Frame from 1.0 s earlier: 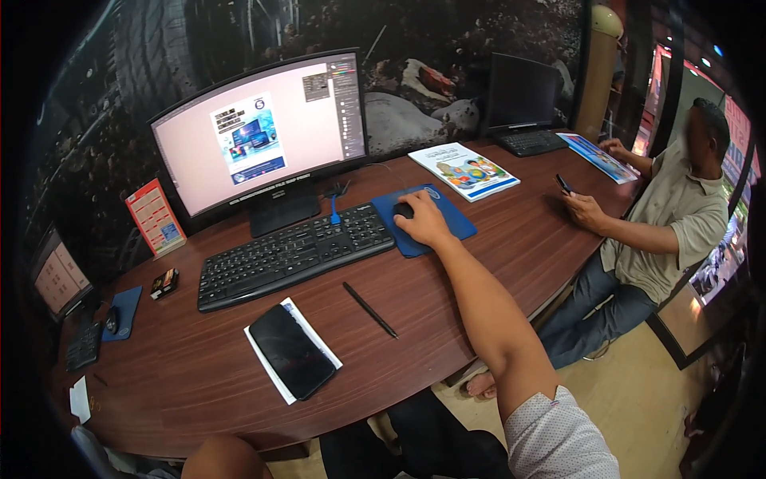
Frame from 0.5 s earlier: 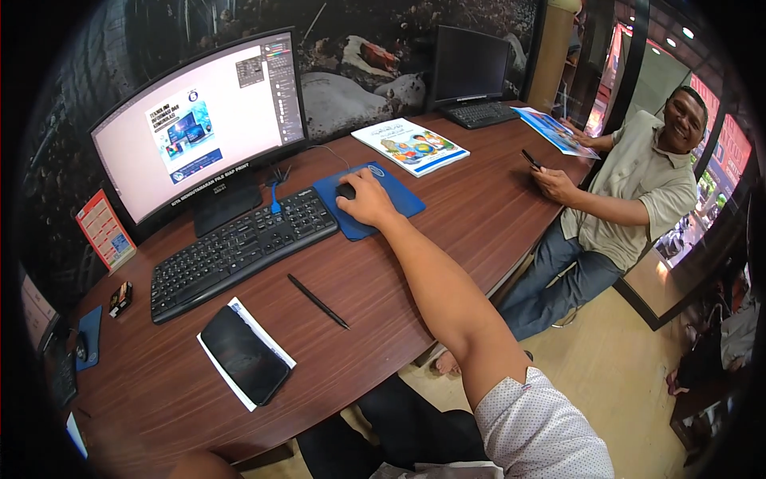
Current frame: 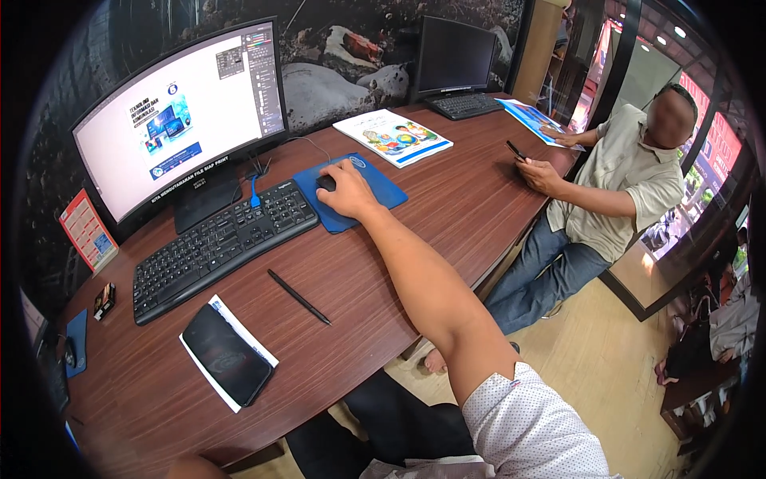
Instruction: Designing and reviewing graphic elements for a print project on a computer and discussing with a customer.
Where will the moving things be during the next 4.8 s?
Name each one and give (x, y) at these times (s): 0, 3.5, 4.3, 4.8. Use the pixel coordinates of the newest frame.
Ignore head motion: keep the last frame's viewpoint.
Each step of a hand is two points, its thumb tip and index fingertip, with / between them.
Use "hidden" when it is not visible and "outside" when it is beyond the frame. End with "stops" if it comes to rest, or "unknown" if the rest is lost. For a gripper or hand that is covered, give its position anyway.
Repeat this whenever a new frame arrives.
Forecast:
right hand: (320, 194)/(325, 173) (329, 190)/(331, 171) stops

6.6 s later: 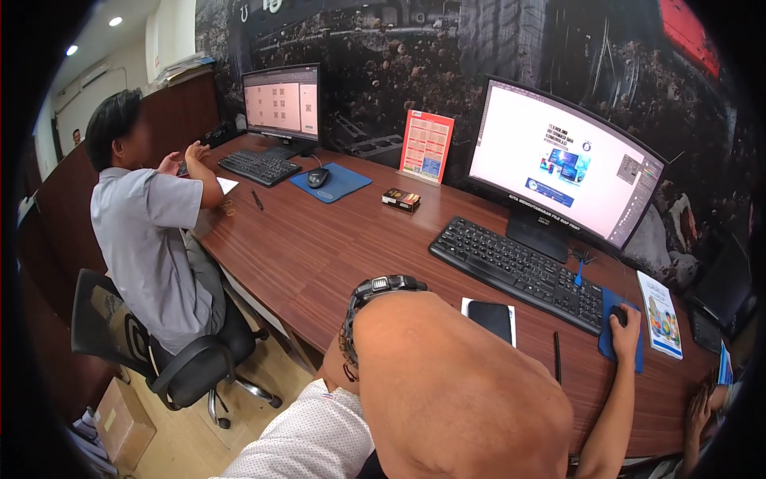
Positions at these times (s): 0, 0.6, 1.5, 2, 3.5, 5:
left hand: outside outside outside outside (492, 268)/(460, 227) (485, 271)/(456, 233)

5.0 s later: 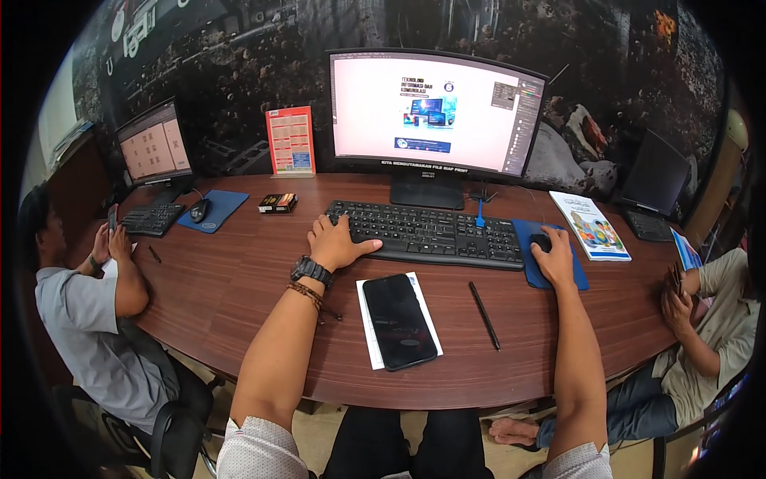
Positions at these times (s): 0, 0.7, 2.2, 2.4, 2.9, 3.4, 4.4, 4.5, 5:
left hand: (379, 247)/(340, 219) (380, 245)/(341, 218) (369, 237)/(367, 231) (374, 237)/(360, 225) (378, 245)/(343, 216) stops

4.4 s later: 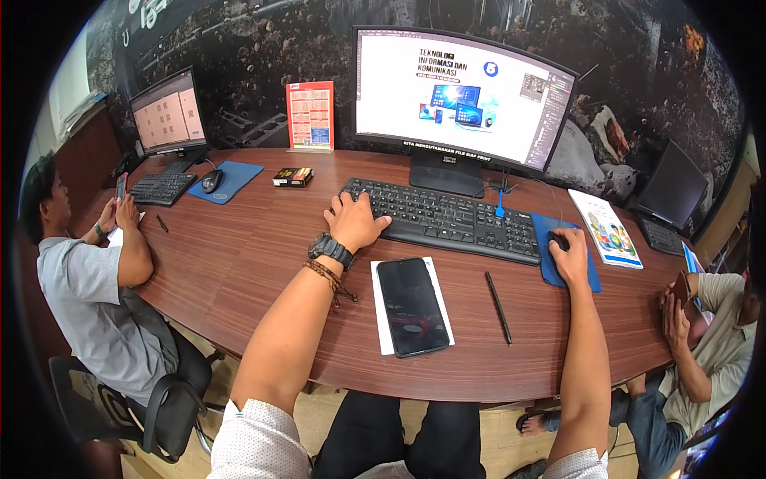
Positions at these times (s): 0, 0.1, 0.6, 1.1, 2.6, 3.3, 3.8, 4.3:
right hand: (554, 244)/(558, 233) (553, 244)/(558, 233) (553, 242)/(558, 231) (554, 242)/(558, 232) (522, 238)/(524, 223) unknown

